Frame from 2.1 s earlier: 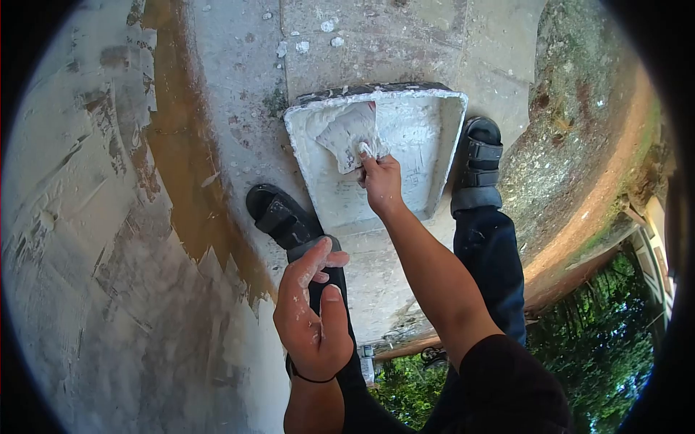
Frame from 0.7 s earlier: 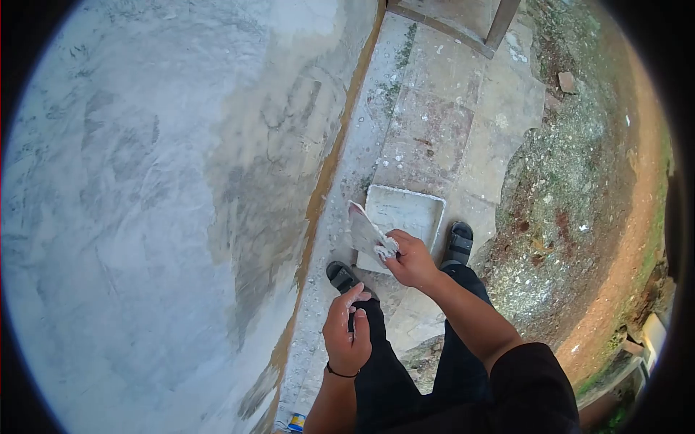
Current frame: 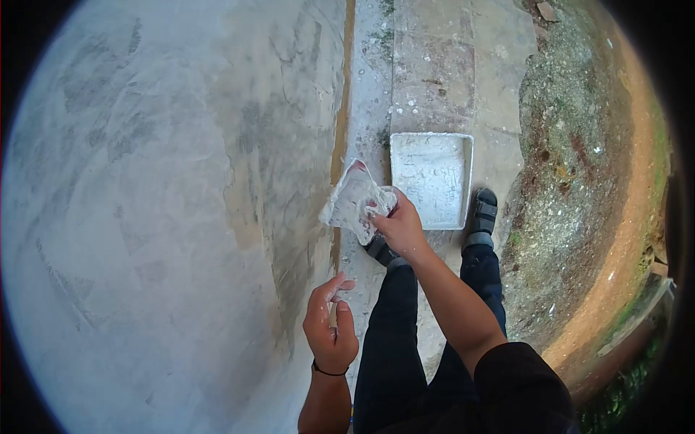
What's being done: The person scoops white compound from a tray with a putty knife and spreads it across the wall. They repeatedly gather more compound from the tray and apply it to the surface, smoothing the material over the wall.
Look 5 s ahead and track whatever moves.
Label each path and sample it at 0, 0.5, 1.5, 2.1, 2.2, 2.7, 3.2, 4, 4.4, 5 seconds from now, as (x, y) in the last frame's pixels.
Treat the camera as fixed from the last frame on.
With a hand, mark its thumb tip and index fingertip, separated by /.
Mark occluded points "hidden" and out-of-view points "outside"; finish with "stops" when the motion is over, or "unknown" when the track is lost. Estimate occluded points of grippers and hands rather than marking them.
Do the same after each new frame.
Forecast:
wide putty knife with red blade: (357, 202) (323, 180) (320, 193) (312, 172) (311, 171) (316, 196) (348, 182) (300, 198) (341, 173) (301, 183)
left hand: (340, 304)/(340, 277) (344, 310)/(344, 283) (359, 294)/(363, 251) (339, 284)/(331, 232) (339, 289)/(332, 242) (339, 286)/(331, 245) (334, 259)/(327, 227) (350, 296)/(341, 261) (358, 274)/(357, 247) (344, 297)/(339, 263)
right hand: (371, 214)/(373, 197) (323, 191)/(331, 191) (335, 189)/(331, 187) (307, 190)/(316, 193) (301, 196)/(310, 199) (332, 195)/(328, 191) (356, 187)/(354, 183) (323, 197)/(317, 191) (352, 173)/(351, 168) (312, 200)/(317, 202)

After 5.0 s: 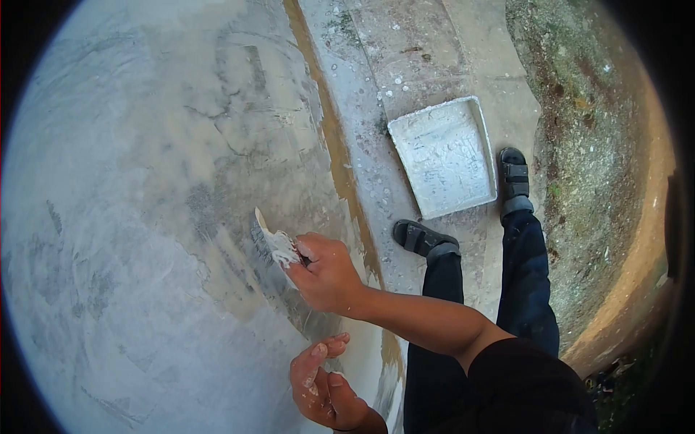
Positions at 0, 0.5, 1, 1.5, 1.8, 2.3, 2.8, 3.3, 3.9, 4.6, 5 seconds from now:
wide putty knife with red blade: (277, 245) (323, 204) (347, 191) (262, 266) (273, 283) (341, 202) (363, 180) (304, 205) (298, 259) (326, 259) (295, 319)
left hand: (334, 371)/(319, 342) (357, 314)/(343, 283) (375, 298)/(365, 270) (365, 392)/(351, 364) (381, 407)/(364, 380) (390, 301)/(381, 279) (385, 290)/(376, 268) (375, 358)/(366, 327) (372, 404)/(364, 384) (355, 375)/(344, 355) (344, 424)/(296, 400)
right hand: (294, 260)/(301, 259) (336, 201)/(330, 194) (353, 196)/(356, 194) (274, 293)/(285, 290) (301, 282)/(301, 278) (353, 197)/(349, 191) (370, 182)/(371, 182) (307, 207)/(305, 209) (317, 256)/(310, 252) (334, 270)/(337, 268) (310, 329)/(314, 325)

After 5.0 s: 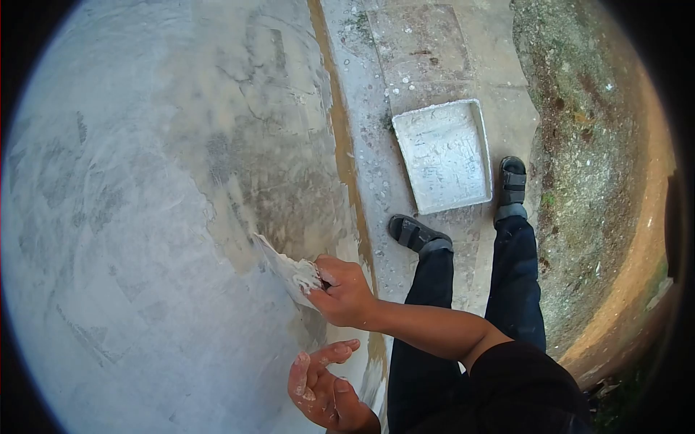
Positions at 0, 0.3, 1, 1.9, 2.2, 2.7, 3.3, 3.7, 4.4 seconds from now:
wide putty knife with red blade: (293, 273) (309, 258) (364, 179) (357, 169) (373, 161) (334, 167) (350, 163) (355, 154) (349, 159)
left hand: (338, 382)/(289, 348) (365, 364)/(320, 328) (383, 274)/(358, 244) (385, 236)/(367, 217) (392, 233)/(374, 213) (397, 251)/(379, 229) (387, 238)/(372, 219) (388, 236)/(371, 214) (388, 268)/(372, 240)
right hand: (307, 285)/(312, 282) (329, 256)/(323, 252) (371, 181)/(373, 182) (369, 167)/(366, 164) (377, 164)/(379, 166) (343, 176)/(344, 175) (360, 159)/(360, 157) (363, 153)/(364, 154) (351, 160)/(346, 156)

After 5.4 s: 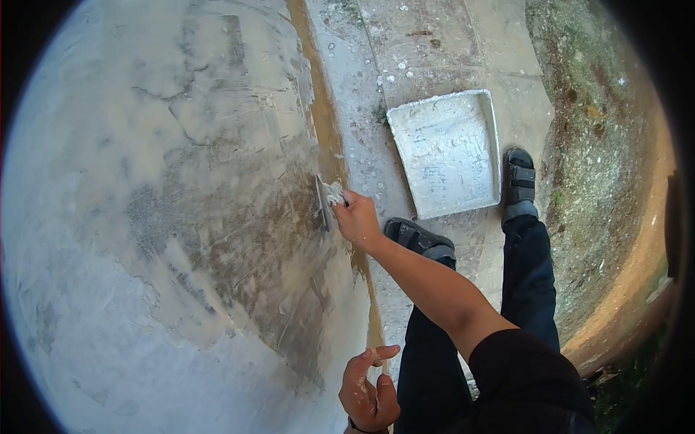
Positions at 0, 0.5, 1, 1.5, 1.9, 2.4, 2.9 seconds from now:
wide putty knife with red blade: (329, 200) (329, 209) (292, 182) (347, 159) (281, 190) (343, 289) (506, 166)
left hand: (383, 375)/(365, 347) (387, 392)/(366, 362) (373, 387)/(358, 351) (383, 357)/(375, 314) (366, 395)/(352, 354) (439, 433)/(422, 398) (489, 221)/(477, 195)
right hand: (334, 203)/(336, 206) (345, 208)/(344, 209) (291, 205)/(301, 205) (355, 165)/(358, 167) (288, 211)/(297, 213) (375, 295)/(368, 285) (518, 168)/(515, 165)

